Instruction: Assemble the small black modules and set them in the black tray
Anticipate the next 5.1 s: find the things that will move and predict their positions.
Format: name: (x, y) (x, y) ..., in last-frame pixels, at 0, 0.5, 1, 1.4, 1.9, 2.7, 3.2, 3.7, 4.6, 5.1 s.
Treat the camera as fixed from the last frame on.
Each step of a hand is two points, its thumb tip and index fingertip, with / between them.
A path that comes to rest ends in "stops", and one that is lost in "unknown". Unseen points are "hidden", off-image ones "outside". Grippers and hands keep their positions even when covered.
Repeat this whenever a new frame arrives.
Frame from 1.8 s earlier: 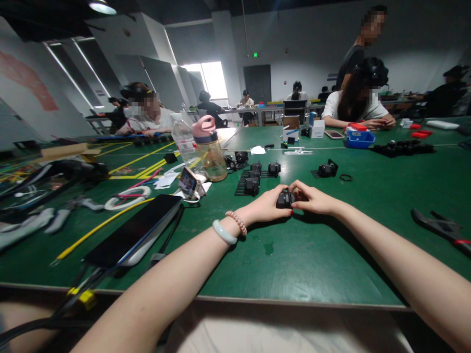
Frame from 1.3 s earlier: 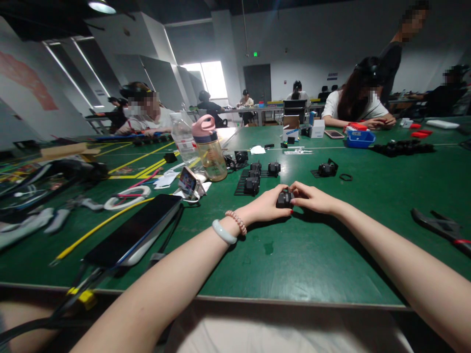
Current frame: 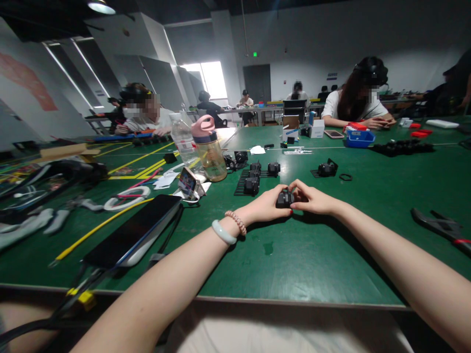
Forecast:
right hand: (294, 208)/(290, 195) (293, 206)/(291, 196) (293, 202)/(291, 198) (293, 200)/(291, 200) (293, 197)/(293, 202) (293, 200)/(291, 197) (294, 206)/(291, 196) (293, 203)/(291, 197) (293, 199)/(292, 201) (293, 197)/(293, 202)

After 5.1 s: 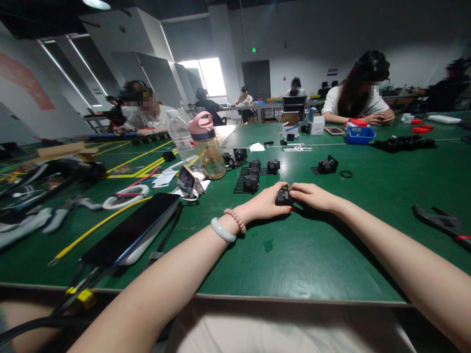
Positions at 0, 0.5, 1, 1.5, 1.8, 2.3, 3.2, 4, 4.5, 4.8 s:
right hand: (292, 194)/(292, 199) (294, 201)/(290, 191) (293, 202)/(290, 193) (293, 199)/(290, 195) (293, 197)/(290, 195) (292, 195)/(291, 196) (293, 201)/(290, 194) (292, 197)/(291, 198) (293, 199)/(290, 194) (293, 206)/(290, 193)

